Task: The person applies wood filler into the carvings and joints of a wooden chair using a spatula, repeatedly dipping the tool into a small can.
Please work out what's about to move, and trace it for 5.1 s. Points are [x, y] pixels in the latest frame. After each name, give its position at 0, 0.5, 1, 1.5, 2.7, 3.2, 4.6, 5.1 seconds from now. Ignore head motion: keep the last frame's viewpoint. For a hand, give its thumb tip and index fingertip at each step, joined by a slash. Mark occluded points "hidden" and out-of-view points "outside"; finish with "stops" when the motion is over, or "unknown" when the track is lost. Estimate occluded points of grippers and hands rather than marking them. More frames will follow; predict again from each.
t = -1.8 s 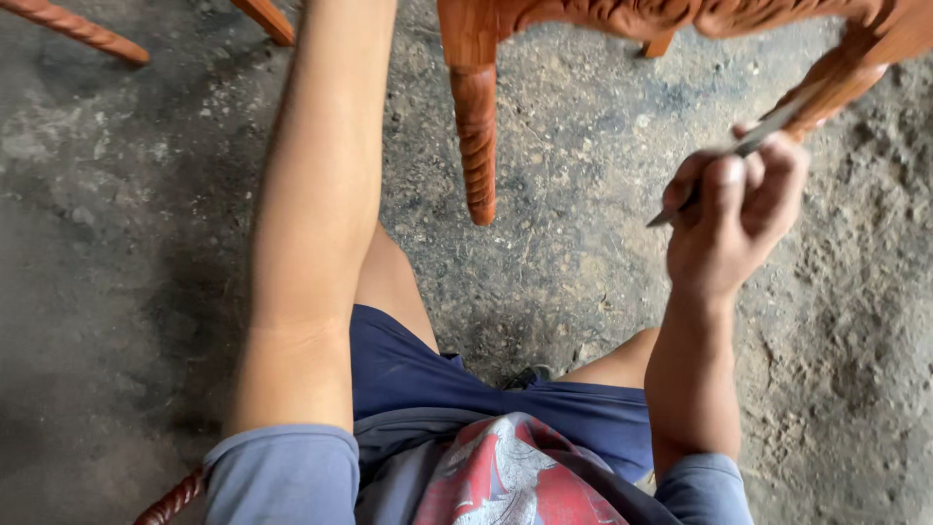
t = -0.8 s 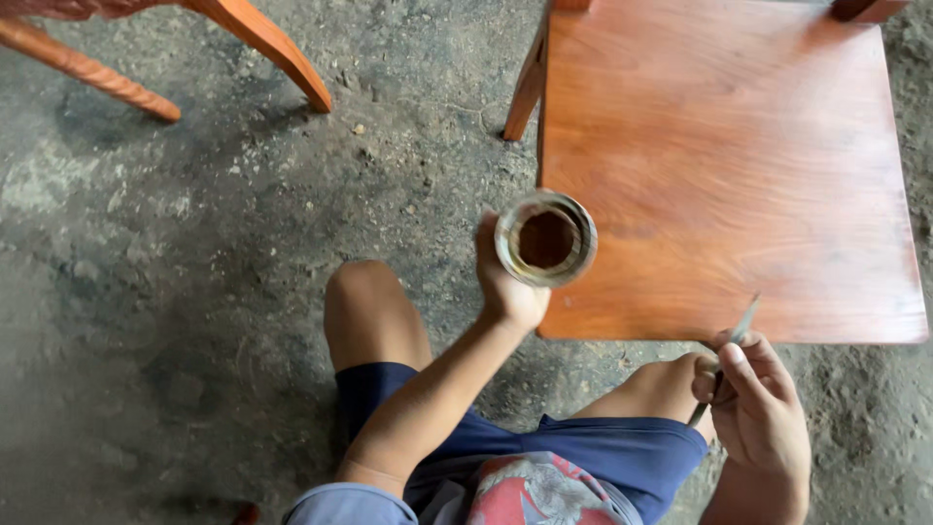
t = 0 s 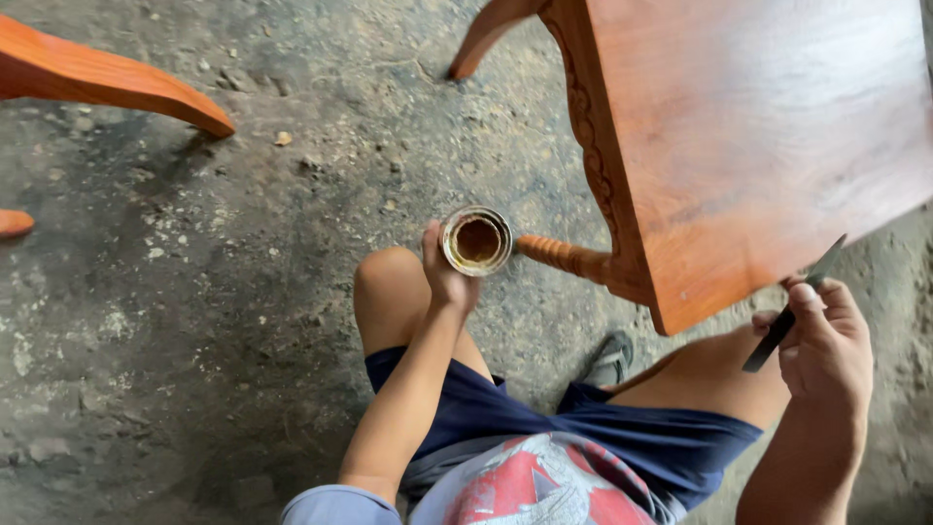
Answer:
small open can of wood filler: [477, 242] [488, 235] [490, 185] [864, 286] outside outside outside outside
thin pointed metal spatula: [795, 303] [844, 337] [727, 275] [700, 228] [769, 70] [856, 11] outside outside
left hand: [429, 223]/[467, 210] [454, 196]/[501, 190] [468, 145]/[517, 122] [783, 179]/[846, 191] outside outside outside outside
right hand: [804, 288]/[800, 289] [836, 322]/[836, 308] [743, 276]/[720, 232] [709, 244]/[708, 222] [758, 81]/[769, 55] [840, 15]/outside outside outside

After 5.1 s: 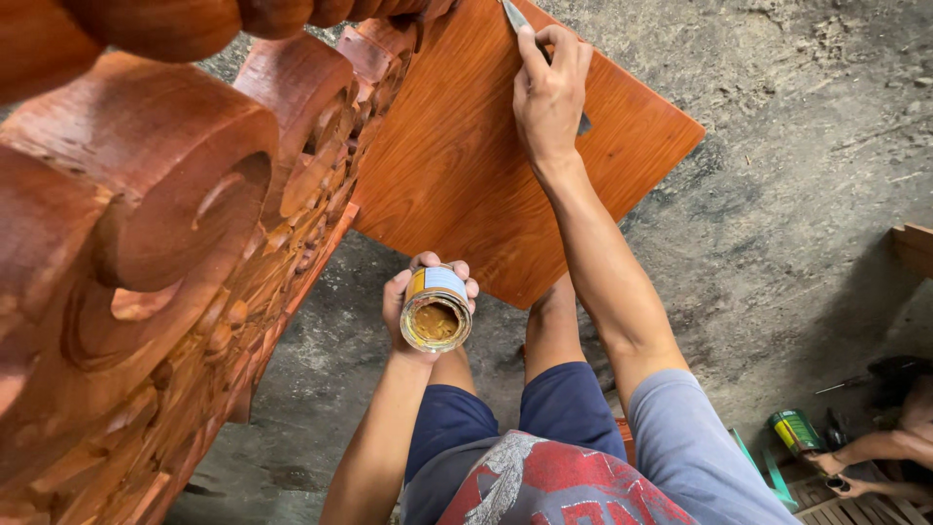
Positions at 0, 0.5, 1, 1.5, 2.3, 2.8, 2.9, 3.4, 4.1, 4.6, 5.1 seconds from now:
small open can of wood filler: [436, 309] [430, 306] [424, 314] [388, 349] [354, 493] outside outside outside [399, 422] [361, 415] [327, 407]
thin pointed metal spatula: [542, 55] [533, 57] [517, 58] [561, 290] [530, 404] [506, 483] [491, 474] [469, 411] [582, 265] [413, 206] [392, 195]
left hand: [403, 271]/[433, 264] [397, 271]/[428, 264] [390, 280]/[420, 272] [370, 317]/[413, 315] [335, 479]/[380, 459] outside outside [278, 485]/[339, 484] [379, 374]/[430, 373] [344, 371]/[390, 369] [314, 364]/[356, 362]
right hand: [530, 66]/[522, 31] [523, 61]/[513, 28] [516, 65]/[502, 31] [554, 291]/[557, 271] [530, 414]/[537, 389] [505, 493]/[506, 471] [489, 482]/[491, 458] [469, 413]/[469, 392] [578, 268]/[582, 245] [414, 221]/[411, 195] [389, 214]/[381, 186]

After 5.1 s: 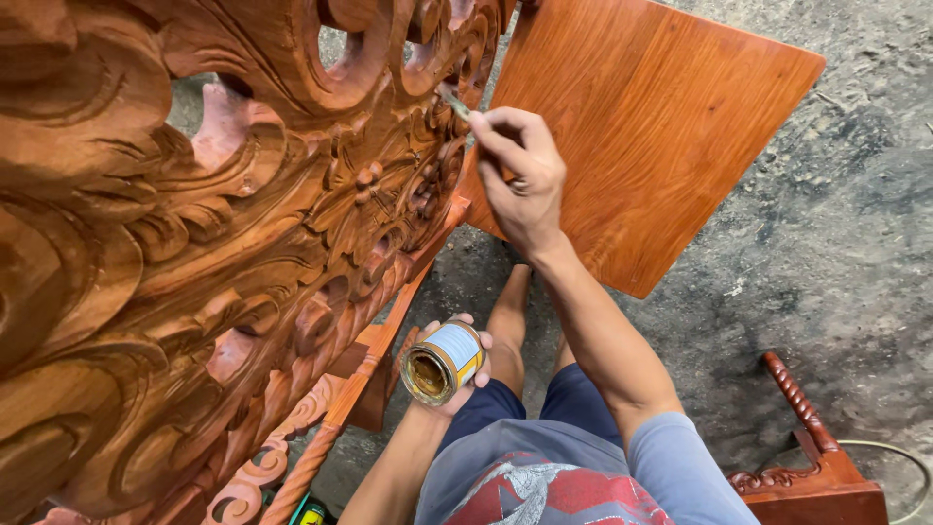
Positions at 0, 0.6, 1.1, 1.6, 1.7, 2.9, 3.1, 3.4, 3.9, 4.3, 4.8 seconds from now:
small open can of wood filler: [442, 362] [448, 355] [447, 350] [443, 348] [442, 348] [436, 344] stops
thin pointed metal spatula: [484, 128] [493, 114] [496, 94] [476, 90] [479, 91] [496, 80] [499, 84] [504, 81] [497, 75] [496, 74] [515, 59]
left hand: [432, 324]/[466, 321] [435, 315]/[472, 314] [432, 311]/[472, 310] [428, 309]/[468, 307] [428, 309]/[467, 307] [425, 305]/[461, 303] stops
right hand: [483, 151]/[474, 116] [488, 112]/[486, 82] [495, 108]/[492, 66] [470, 125]/[472, 76] [464, 124]/[466, 75] [483, 98]/[478, 61] [485, 101]/[480, 65] [489, 103]/[482, 63] [479, 95]/[474, 59] [480, 99]/[475, 58] [515, 83]/[504, 43]

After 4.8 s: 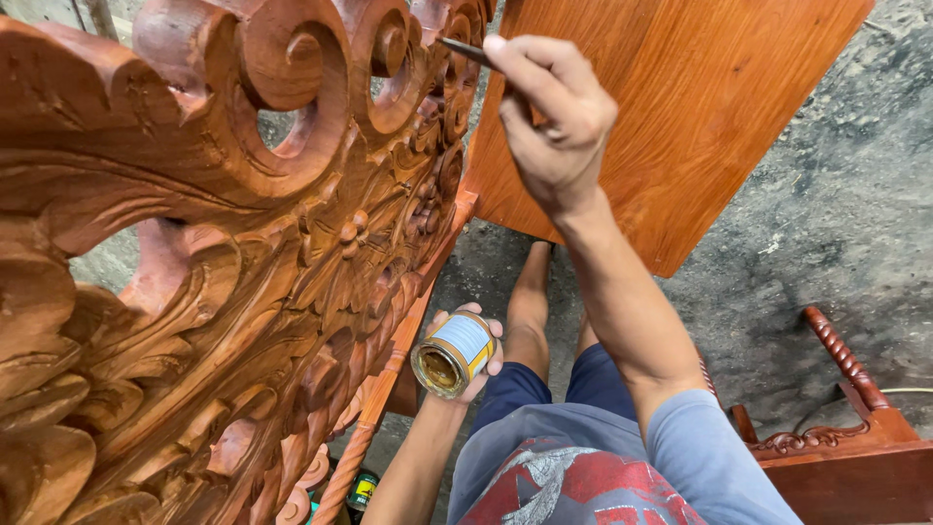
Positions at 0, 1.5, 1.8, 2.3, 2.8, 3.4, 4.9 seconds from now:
small open can of wood filler: [453, 353] [453, 355] [451, 357] [457, 366] [498, 401] [441, 454] [621, 353]
thin pointed metal spatula: [503, 63] [525, 45] [497, 94] [514, 335] [592, 465] outside [799, 210]
left hand: [437, 315]/[473, 310] [436, 317]/[470, 311] [435, 320]/[469, 314] [432, 333]/[468, 309] [449, 373]/[494, 352] [399, 432]/[441, 417] [588, 312]/[638, 293]
right hand: [506, 87]/[487, 48] [504, 63]/[479, 32] [493, 104]/[470, 69] [523, 337]/[498, 322] [597, 469]/[561, 482] outside [802, 219]/[788, 188]

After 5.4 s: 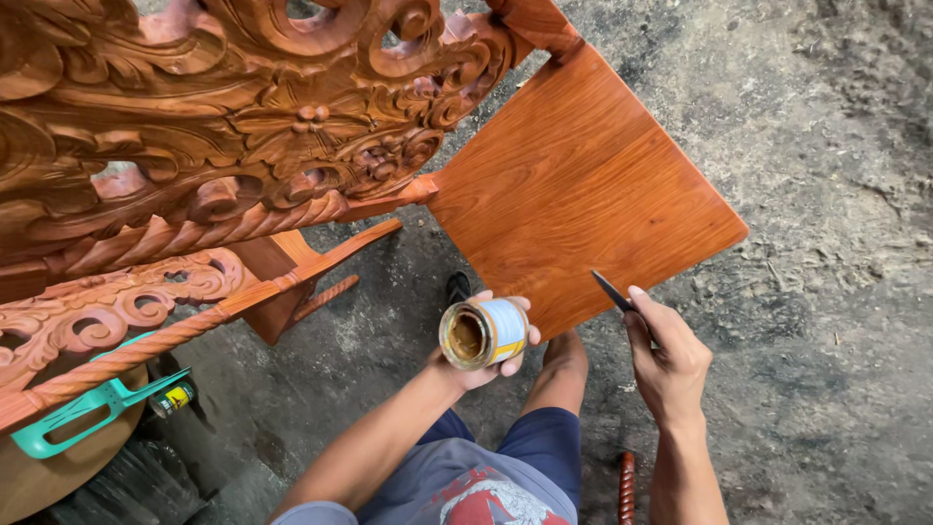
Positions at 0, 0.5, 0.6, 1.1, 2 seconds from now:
small open can of wood filler: [483, 332] [465, 317] [441, 314] [418, 299] [403, 295]
thin pointed metal spatula: [628, 308] [528, 334] [521, 340] [445, 386] [426, 362]
left hand: [480, 289]/[522, 304] [451, 277]/[495, 283] [428, 276]/[472, 278] [374, 260]/[421, 250] [360, 257]/[411, 246]
right hand: [631, 313]/[637, 289] [538, 355]/[531, 327] [527, 358]/[521, 330] [433, 401]/[417, 349] [413, 374]/[402, 323]

